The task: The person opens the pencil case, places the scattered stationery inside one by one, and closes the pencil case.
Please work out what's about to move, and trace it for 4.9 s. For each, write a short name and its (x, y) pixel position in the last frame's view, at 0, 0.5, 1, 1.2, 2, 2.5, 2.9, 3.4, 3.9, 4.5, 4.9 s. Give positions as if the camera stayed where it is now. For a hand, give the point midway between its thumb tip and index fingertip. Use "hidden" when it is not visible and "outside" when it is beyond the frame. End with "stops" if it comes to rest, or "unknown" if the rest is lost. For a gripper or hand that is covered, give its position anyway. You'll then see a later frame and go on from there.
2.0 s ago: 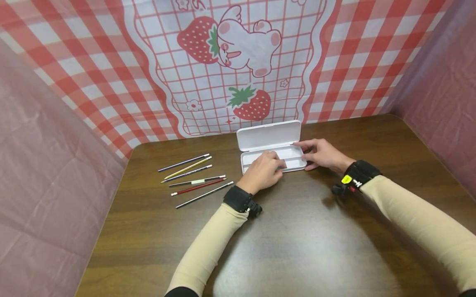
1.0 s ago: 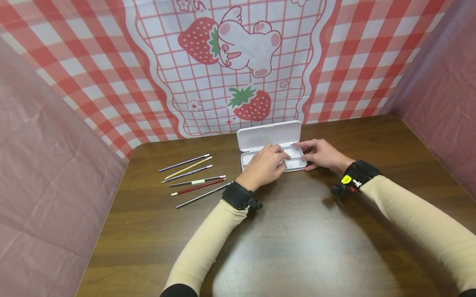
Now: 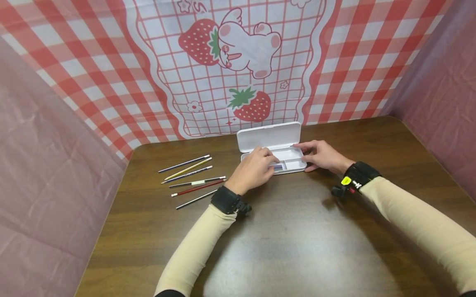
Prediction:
left hand: (279, 165) (272, 165) (261, 165) (257, 166) (237, 167) (226, 168) (225, 166) (223, 164) (223, 164) (216, 163) (208, 162)

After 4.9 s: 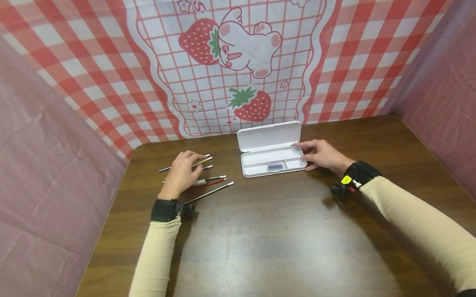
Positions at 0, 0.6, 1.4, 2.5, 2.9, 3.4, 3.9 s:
blue pencil with white eraser: (168, 168) (168, 168) (182, 162) (182, 159) (182, 161) stops
left hand: (209, 162) (189, 161) (184, 162) (182, 167) (179, 169) stops

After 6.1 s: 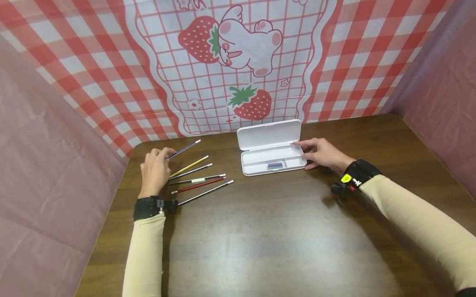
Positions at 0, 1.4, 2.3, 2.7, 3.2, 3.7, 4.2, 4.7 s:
blue pencil with white eraser: (178, 153) (194, 151) (213, 151) (220, 151) (227, 151) (240, 150) (252, 153) (260, 154)
left hand: (175, 157) (191, 154) (211, 153) (217, 153) (226, 152) (237, 151) (247, 153) (256, 155)

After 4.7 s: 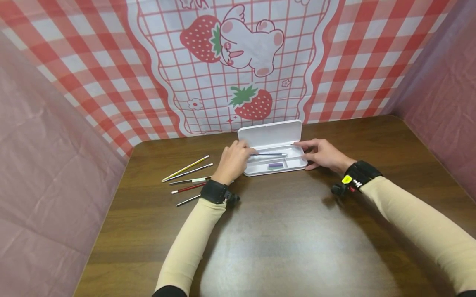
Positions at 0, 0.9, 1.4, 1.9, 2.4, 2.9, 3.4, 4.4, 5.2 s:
blue pencil with white eraser: (261, 154) (271, 155) (274, 158) (276, 159) hidden hidden hidden hidden hidden
left hand: (256, 155) (266, 155) (269, 158) (270, 160) (271, 161) (274, 161) (273, 161) (274, 153) (271, 154)

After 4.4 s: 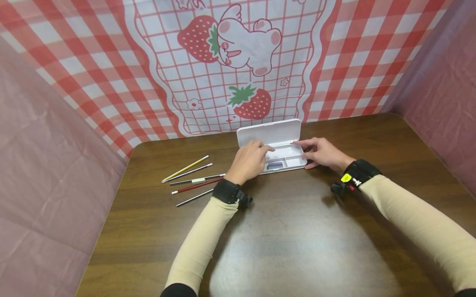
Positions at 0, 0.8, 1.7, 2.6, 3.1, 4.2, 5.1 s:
left hand: (273, 153) (270, 153) (260, 161) (246, 164) (239, 162) (216, 156) (191, 159)

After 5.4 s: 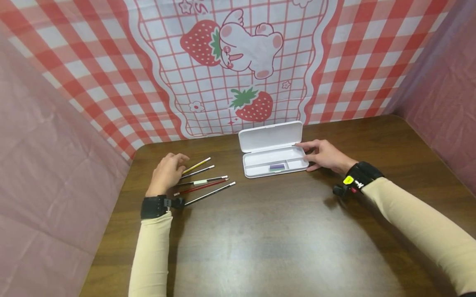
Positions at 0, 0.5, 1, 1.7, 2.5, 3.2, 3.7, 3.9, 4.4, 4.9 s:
yellow pencil with white eraser: (188, 170) (189, 171) (190, 170) (189, 172) (190, 170) (189, 161) (188, 160) (190, 161) (194, 159) (202, 160)
left hand: (191, 163) (192, 168) (193, 170) (193, 171) (192, 170) (191, 161) (192, 159) (193, 159) (195, 157) (204, 158)

